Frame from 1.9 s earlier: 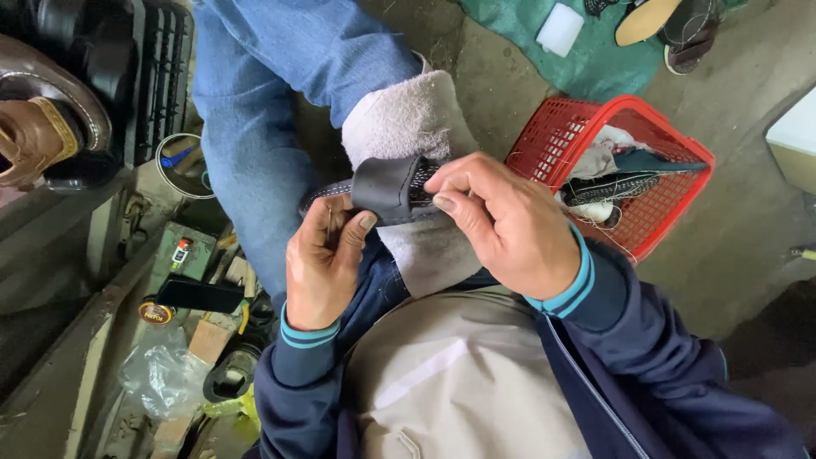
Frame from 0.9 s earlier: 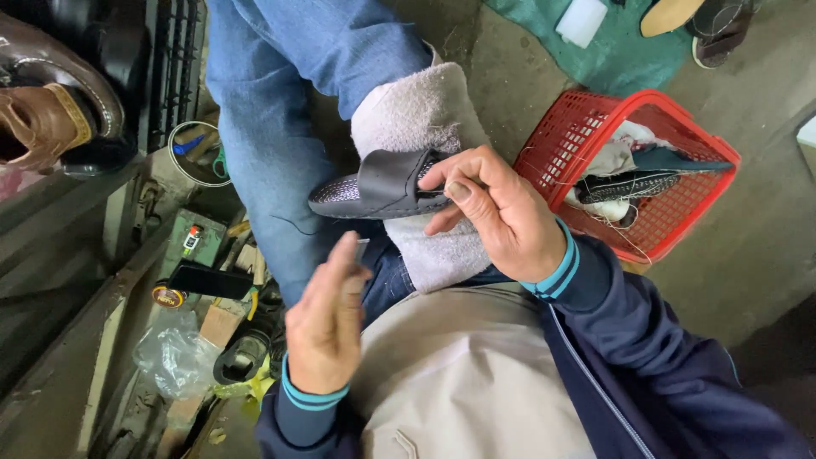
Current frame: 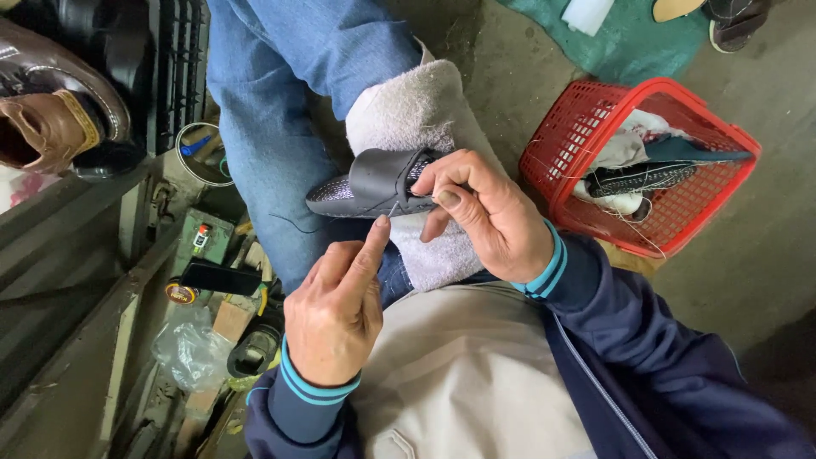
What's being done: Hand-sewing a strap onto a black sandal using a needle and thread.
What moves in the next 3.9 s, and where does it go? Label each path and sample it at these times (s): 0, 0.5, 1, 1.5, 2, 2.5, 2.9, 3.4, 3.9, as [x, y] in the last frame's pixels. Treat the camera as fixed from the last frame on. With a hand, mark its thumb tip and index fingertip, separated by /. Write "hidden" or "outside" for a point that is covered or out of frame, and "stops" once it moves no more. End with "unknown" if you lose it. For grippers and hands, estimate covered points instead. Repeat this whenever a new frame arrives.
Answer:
sewing awl needle: [391, 212] [390, 212] hidden hidden hidden hidden hidden hidden [411, 218]
left hand: [354, 270]/[381, 222] [354, 261]/[388, 216] [374, 268]/[398, 206] [369, 250]/[400, 210] [367, 250]/[401, 218] [365, 246]/[405, 224] [369, 244]/[405, 227] [375, 241]/[407, 223] [384, 236]/[408, 224]
right hand: [452, 192]/[439, 202] [448, 198]/[444, 215] [445, 216]/[436, 228] [456, 195]/[453, 189] [457, 197]/[467, 194] [457, 219]/[457, 224] [436, 204]/[434, 208] [451, 196]/[446, 188] [453, 195]/[445, 182]

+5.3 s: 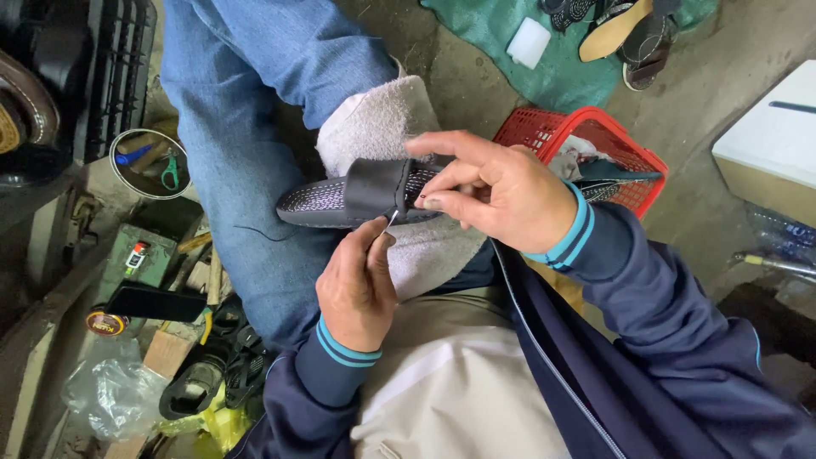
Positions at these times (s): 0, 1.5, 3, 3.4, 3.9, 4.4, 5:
sewing awl needle: [390, 221] [392, 225] [393, 213] [371, 211] [364, 215] [375, 222] [371, 220]
left hand: [378, 237]/[385, 222] [367, 244]/[388, 228] [375, 232]/[383, 230] [355, 234]/[362, 231] [336, 245]/[355, 216] [361, 234]/[362, 238] [355, 234]/[358, 242]
right hand: [432, 200]/[408, 150] [422, 200]/[407, 199] [459, 183]/[386, 178] [423, 181]/[401, 149] [404, 197]/[384, 165] [423, 199]/[414, 116] [428, 200]/[392, 146]

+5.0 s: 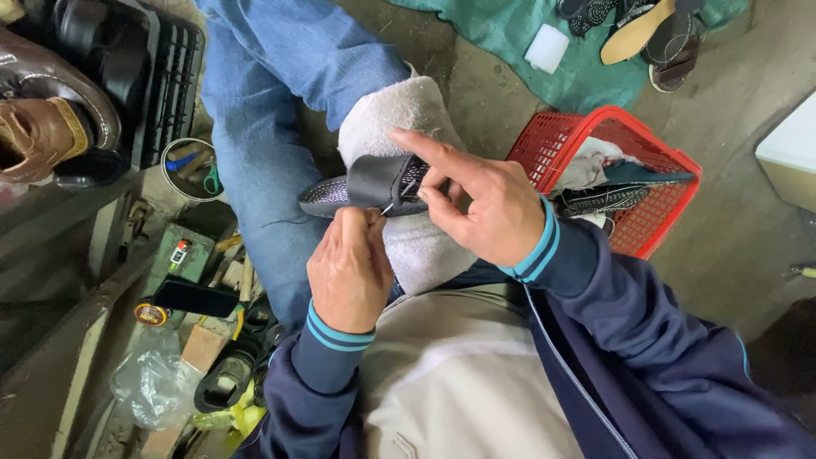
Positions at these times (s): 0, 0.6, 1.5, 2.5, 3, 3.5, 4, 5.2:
sewing awl needle: [385, 210] [370, 225] [353, 239] [373, 237] [373, 239] [371, 235] [370, 244] [390, 242]
left hand: [369, 224]/[372, 231] [390, 215]/[359, 240] [372, 243]/[332, 260] [370, 247]/[355, 270] [371, 245]/[362, 265] [367, 243]/[364, 263] [366, 249]/[363, 268] [367, 232]/[377, 215]
right hand: [436, 189]/[400, 135] [427, 193]/[394, 147] [420, 186]/[391, 165] [427, 209]/[398, 170] [422, 205]/[405, 160] [423, 215]/[386, 156] [421, 205]/[383, 142] [419, 179]/[380, 149]

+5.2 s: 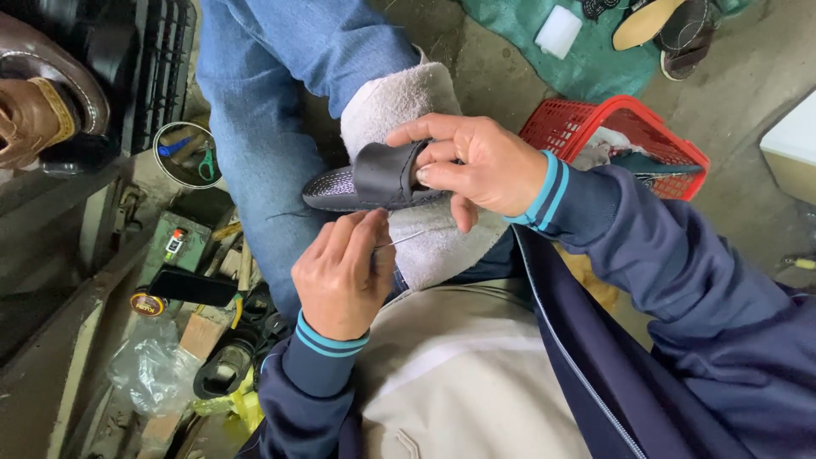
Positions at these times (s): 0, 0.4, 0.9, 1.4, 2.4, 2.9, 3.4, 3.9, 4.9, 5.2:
black slide sandal: [386, 180] [388, 179] [391, 181] [393, 183] [391, 185] [377, 175] [362, 187] [369, 182] [396, 216] [396, 206]
left hand: [374, 230]/[385, 212] [383, 207]/[388, 194] [385, 216]/[392, 210] [391, 216]/[392, 221] [261, 293]/[248, 294] [365, 237]/[363, 201] [367, 251]/[373, 223] [366, 249]/[373, 232] [388, 244]/[397, 250] [388, 221]/[398, 234]
right hand: [429, 175]/[388, 143] [428, 184]/[391, 153] [425, 198]/[390, 143] [424, 200]/[390, 135] [438, 195]/[399, 145] [427, 243]/[382, 217] [465, 271]/[448, 261] [433, 240]/[428, 236] [426, 260]/[418, 258] [424, 245]/[416, 239]

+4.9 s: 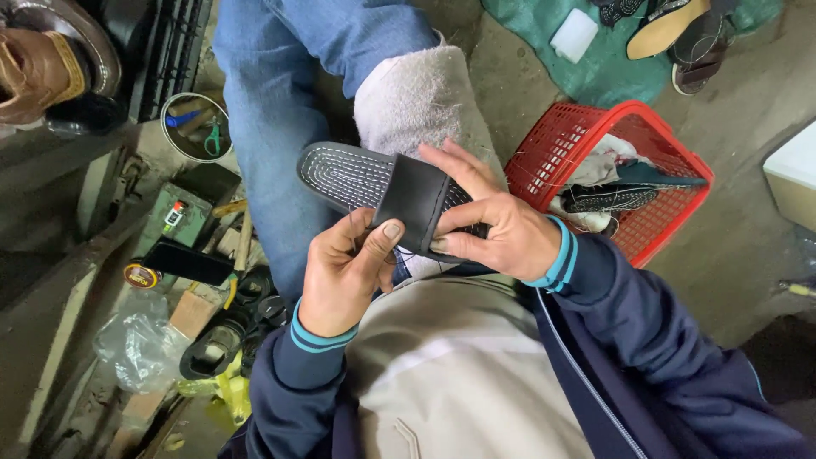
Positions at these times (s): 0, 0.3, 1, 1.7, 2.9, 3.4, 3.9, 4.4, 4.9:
black slide sandal: [402, 199] [401, 190] [405, 180] [407, 175] [399, 163] stops
sewing awl needle: hidden hidden hidden hidden [366, 229] [388, 216] [342, 232] hidden hidden
left hand: [391, 225]/[400, 233] [393, 204]/[401, 219] [404, 187]/[409, 205] [404, 177]/[411, 184] [394, 201]/[387, 212] [388, 185]/[381, 195] [376, 202]/[368, 207] [396, 212]/[412, 196] [398, 204]/[413, 188]
right hand: [428, 244]/[420, 242] [426, 230]/[419, 224] [434, 216]/[432, 211] [480, 183]/[463, 171] [449, 169]/[449, 174] [448, 162]/[447, 169] [444, 162]/[443, 169] [460, 154]/[456, 162] [479, 139]/[478, 160]

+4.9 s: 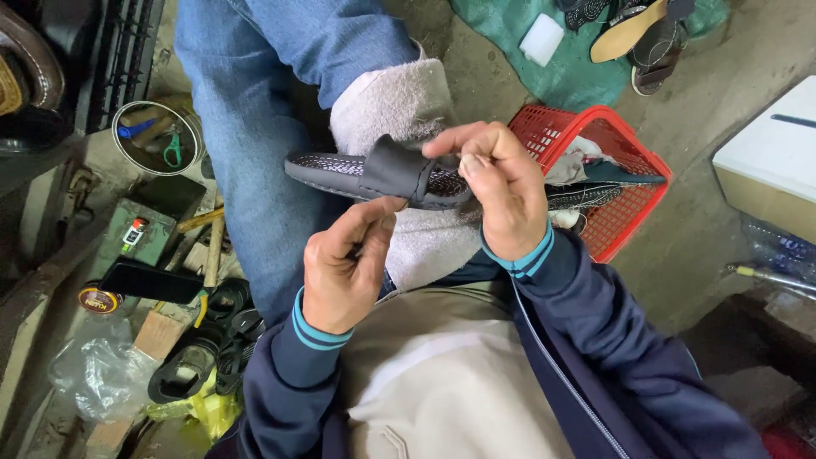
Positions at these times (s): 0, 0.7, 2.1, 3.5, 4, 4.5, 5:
black slide sandal: [385, 176] [384, 173] [382, 177] [394, 191] [405, 186] [417, 186] [429, 160]
black thread: hidden hidden hidden hidden [372, 249] [298, 284] [296, 227]
left hand: [385, 222]/[399, 206] [396, 204]/[407, 193] [386, 208]/[397, 199] [390, 233]/[395, 220] [353, 275]/[372, 262] [282, 306]/[294, 297] [269, 250]/[277, 243]
right hand: [468, 159]/[466, 178] [455, 140]/[449, 166] [423, 138]/[426, 160] [384, 220]/[393, 141] [415, 191]/[408, 139] [444, 171]/[403, 136] [420, 165]/[422, 164]

